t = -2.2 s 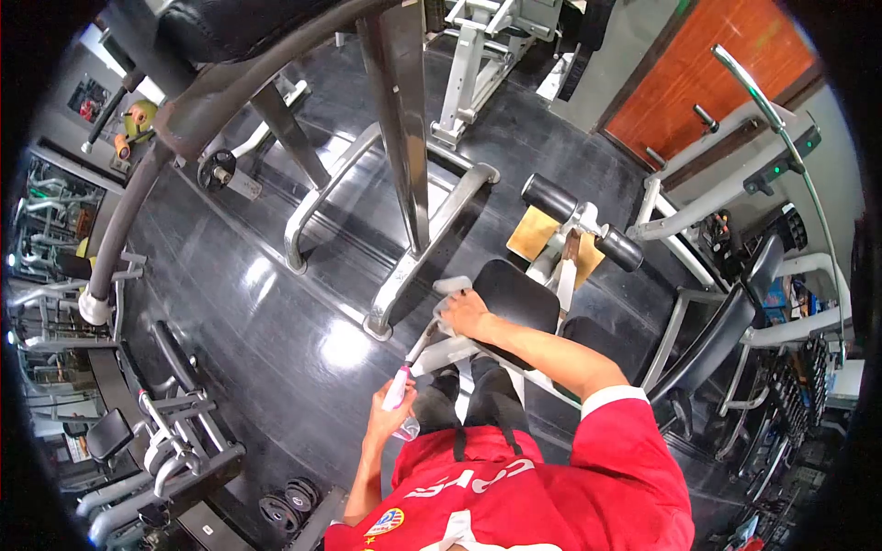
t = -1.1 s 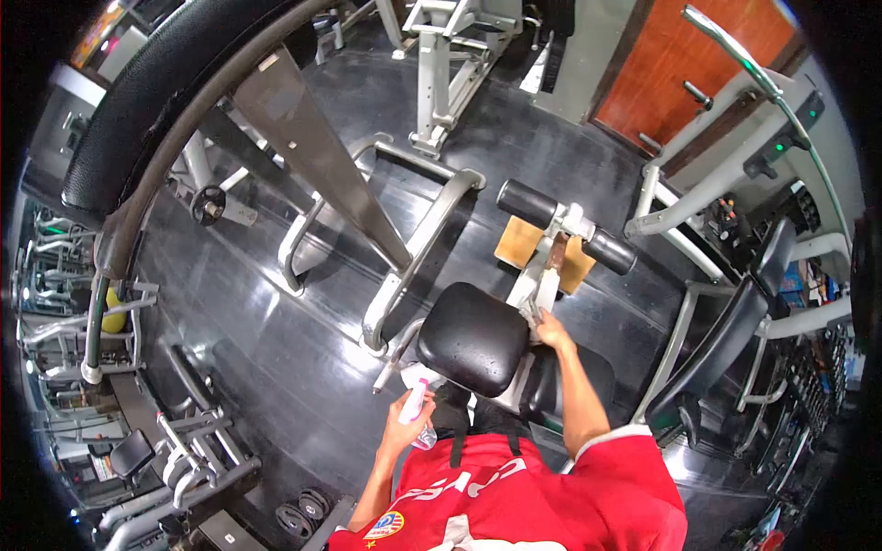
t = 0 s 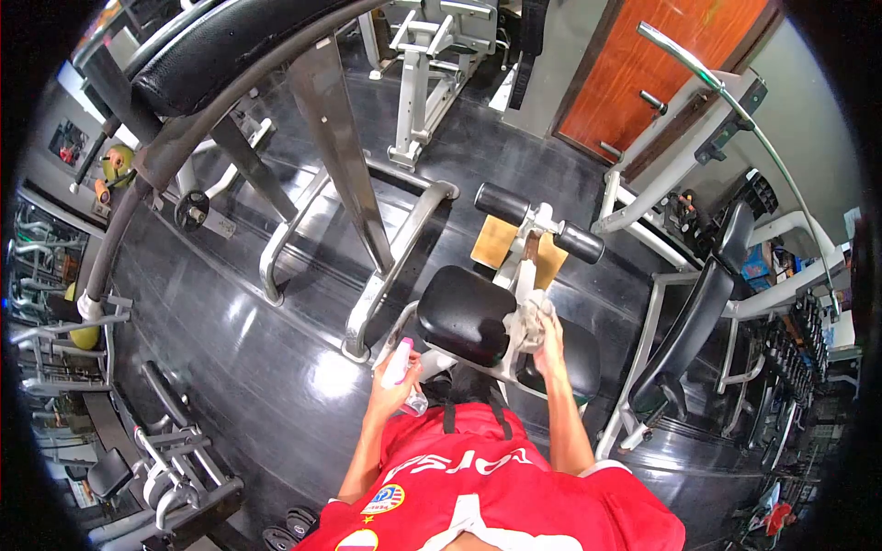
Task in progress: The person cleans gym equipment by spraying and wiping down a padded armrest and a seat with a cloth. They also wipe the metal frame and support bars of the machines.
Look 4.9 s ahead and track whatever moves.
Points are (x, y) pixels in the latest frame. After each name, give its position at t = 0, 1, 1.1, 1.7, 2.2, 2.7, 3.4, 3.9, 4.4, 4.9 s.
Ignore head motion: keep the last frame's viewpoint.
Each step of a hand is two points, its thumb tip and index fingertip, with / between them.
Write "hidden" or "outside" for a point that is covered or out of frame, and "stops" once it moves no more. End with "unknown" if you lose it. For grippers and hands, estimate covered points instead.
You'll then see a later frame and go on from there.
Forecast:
white spray bottle with pink nozzle: (402, 375) (393, 381) (394, 379) (415, 374) (439, 375) (430, 378) (424, 381) (423, 387) (415, 382) (414, 379)
grey cleaning cloth: (526, 324) (495, 285) (470, 276) (507, 294) (446, 271) (463, 276) (494, 286) (455, 272) (472, 283) (492, 291)
left hand: (418, 365)/(415, 357) (409, 373)/(407, 367) (411, 373)/(409, 366) (431, 369)/(430, 362) (455, 371)/(454, 365) (446, 375)/(445, 367) (441, 377)/(439, 371) (439, 382)/(436, 373) (433, 376)/(430, 367) (430, 376)/(429, 367)
right hand: (541, 314)/(537, 301) (495, 289)/(504, 280) (474, 278)/(479, 269) (512, 297)/(514, 294) (452, 274)/(449, 260) (470, 282)/(470, 269) (497, 290)/(501, 281) (461, 276)/(463, 263) (478, 290)/(481, 278) (497, 296)/(500, 285)

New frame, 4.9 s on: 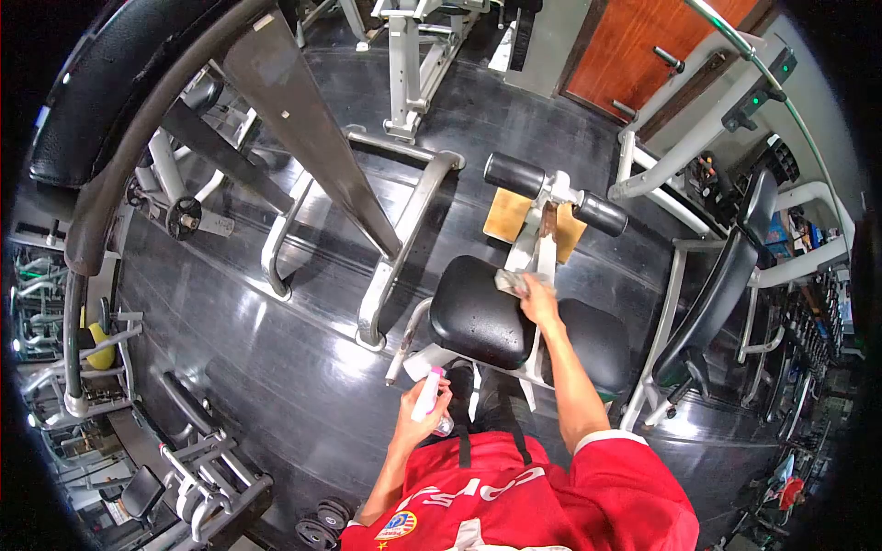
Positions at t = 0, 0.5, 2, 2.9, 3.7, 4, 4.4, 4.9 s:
white spray bottle with pink nozzle: (430, 399) (423, 404) (429, 403) (432, 402) (428, 408) (431, 409) (436, 409) (443, 411)
grey cleaning cloth: (511, 282) (454, 268) (525, 313) (517, 318) (497, 286) (482, 309) (446, 317) (443, 275)
right hand: (517, 288)/(520, 275) (443, 283)/(436, 279) (540, 319)/(536, 309) (536, 327)/(528, 312) (505, 294)/(503, 283) (491, 322)/(478, 314) (458, 329)/(438, 321) (447, 282)/(438, 270)

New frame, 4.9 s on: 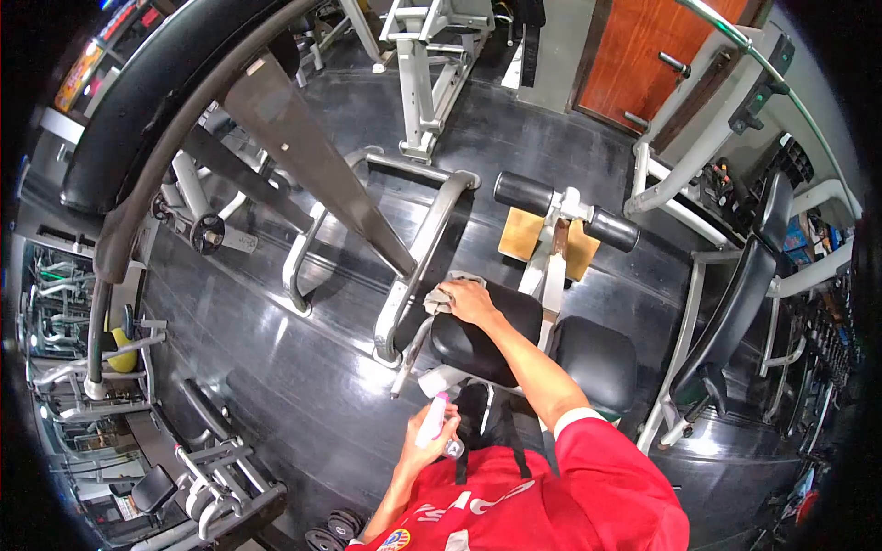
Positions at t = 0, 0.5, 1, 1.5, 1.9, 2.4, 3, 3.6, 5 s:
white spray bottle with pink nozzle: (436, 424) (450, 428) (445, 410) (442, 399) (440, 400) (426, 409) (406, 407) (384, 403) (420, 414)
grey cleaning cloth: (446, 293) (511, 290) (534, 313) (524, 367) (531, 292) (440, 286) (430, 326) (498, 376) (498, 343)
left hand: (455, 418)/(452, 408) (470, 427)/(470, 419) (465, 410)/(465, 401) (462, 400)/(461, 388) (460, 398)/(459, 389) (444, 404)/(443, 397) (423, 398)/(420, 389) (398, 395)/(397, 387) (440, 408)/(436, 397)
right hand: (450, 300)/(441, 289) (502, 287)/(498, 285) (541, 308)/(551, 308) (534, 364)/(546, 360) (534, 296)/(543, 286) (445, 289)/(438, 285) (429, 364)/(419, 358) (508, 402)/(492, 399) (508, 360)/(497, 343)

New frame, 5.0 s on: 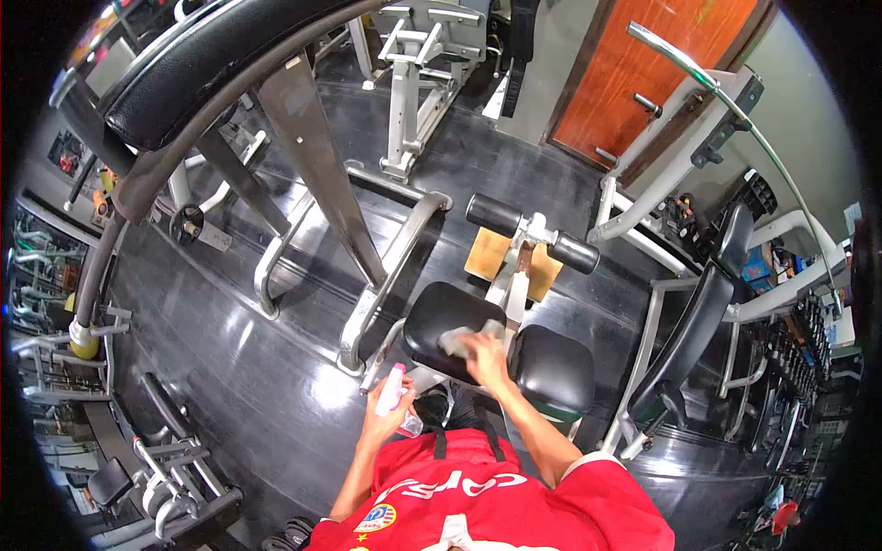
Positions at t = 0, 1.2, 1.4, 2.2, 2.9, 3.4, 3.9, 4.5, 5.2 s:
white spray bottle with pink nozzle: (394, 397) (440, 378) (436, 379) (444, 374) (436, 391) (442, 378) (441, 379) (423, 380) (427, 375)
grey cleaning cloth: (466, 340) (455, 307) (459, 294) (410, 309) (473, 296) (504, 321) (494, 360) (490, 335) (455, 344)
left hand: (414, 391)/(409, 382) (458, 371)/(454, 362) (451, 371)/(447, 363) (459, 366)/(454, 361) (452, 382)/(445, 376) (457, 371)/(454, 362) (460, 374)/(456, 364) (442, 372)/(438, 364) (446, 367)/(442, 359)
right hand: (474, 357)/(465, 340) (465, 318)/(451, 312) (467, 301)/(459, 290) (418, 325)/(402, 324) (467, 297)/(458, 297) (507, 321)/(513, 313) (501, 361)/(510, 359) (495, 354)/(492, 331) (470, 376)/(451, 366)

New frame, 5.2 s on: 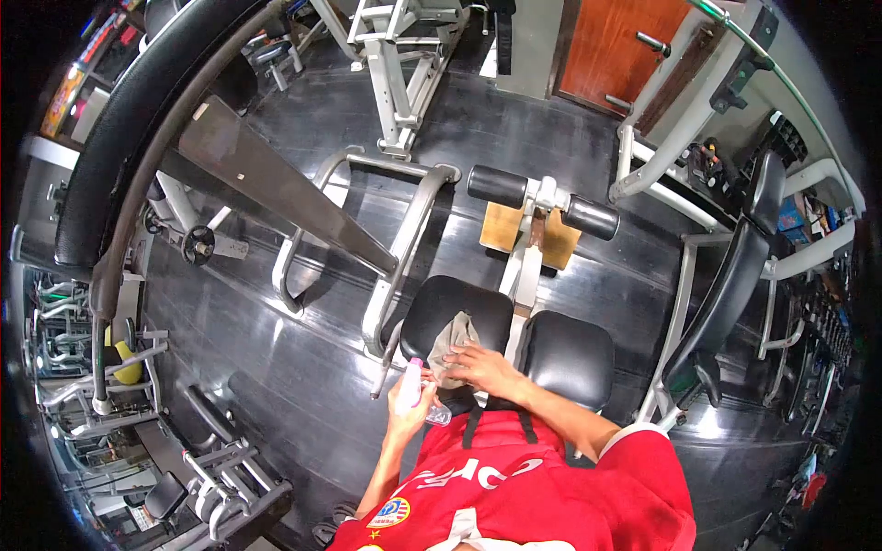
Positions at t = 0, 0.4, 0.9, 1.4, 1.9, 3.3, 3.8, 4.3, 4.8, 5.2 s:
white spray bottle with pink nozzle: (415, 391) (404, 398) (404, 400) (416, 396) (427, 400) (419, 410) (359, 432) (319, 453) (340, 447) (363, 442)
grey cleaning cloth: (452, 347) (470, 299) (437, 296) (423, 286) (388, 347) (511, 309) (499, 361) (409, 354) (457, 398) (459, 407)
left hand: (433, 383)/(430, 373) (421, 391)/(417, 381) (422, 392)/(417, 384) (432, 386)/(428, 378) (442, 391)/(436, 382) (437, 403)/(433, 393) (373, 428)/(370, 418) (330, 450)/(328, 439) (356, 445)/(350, 433) (369, 431)/(371, 428)
right hand: (471, 379)/(448, 372) (478, 318)/(466, 302) (448, 319)/(430, 308) (428, 310)/(415, 302) (398, 350)/(392, 348) (515, 314)/(521, 307) (501, 369)/(514, 354) (414, 355)/(426, 342) (465, 400)/(473, 376) (470, 410)/(476, 382)

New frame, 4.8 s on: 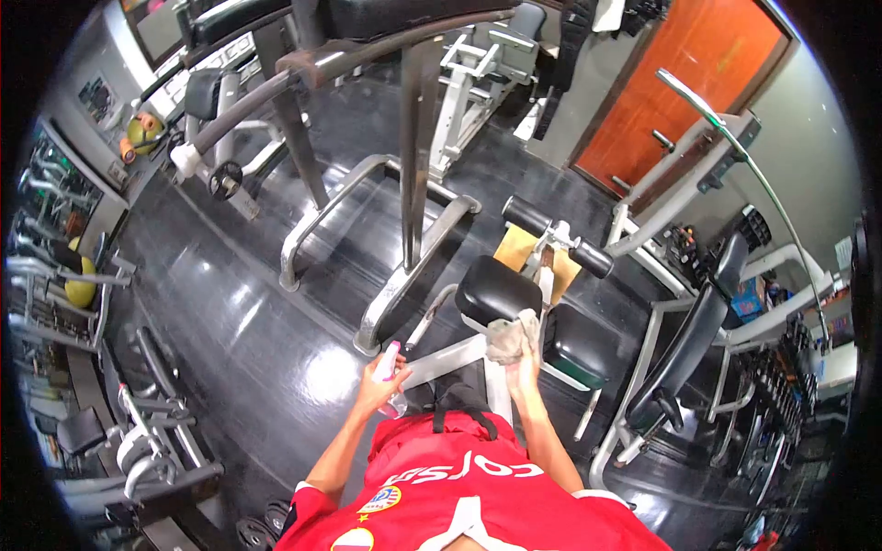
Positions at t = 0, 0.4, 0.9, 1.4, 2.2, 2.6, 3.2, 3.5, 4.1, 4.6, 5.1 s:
white spray bottle with pink nozzle: (389, 373) (397, 384) (404, 376) (396, 358) (348, 364) (345, 359) (346, 358) (341, 361) (341, 361) (335, 367) (344, 363)
grey cleaning cloth: (511, 339) (513, 346) (524, 348) (476, 356) (410, 334) (449, 328) (405, 355) (441, 262) (416, 340) (443, 303) (412, 349)
left hand: (410, 370)/(403, 359) (410, 370)/(409, 370) (416, 363)/(412, 365) (411, 352)/(410, 351) (364, 365)/(365, 361) (360, 362)/(361, 357) (360, 361)/(361, 355) (357, 360)/(356, 356) (357, 360)/(356, 356) (350, 367)/(350, 361) (359, 367)/(360, 360)
right hand: (523, 337)/(527, 322) (527, 345)/(529, 327) (538, 343)/(541, 327) (482, 352)/(489, 343) (410, 358)/(404, 338) (457, 322)/(455, 321) (410, 367)/(416, 348) (436, 285)/(432, 267) (415, 369)/(405, 350) (453, 302)/(452, 303) (406, 369)/(404, 349)

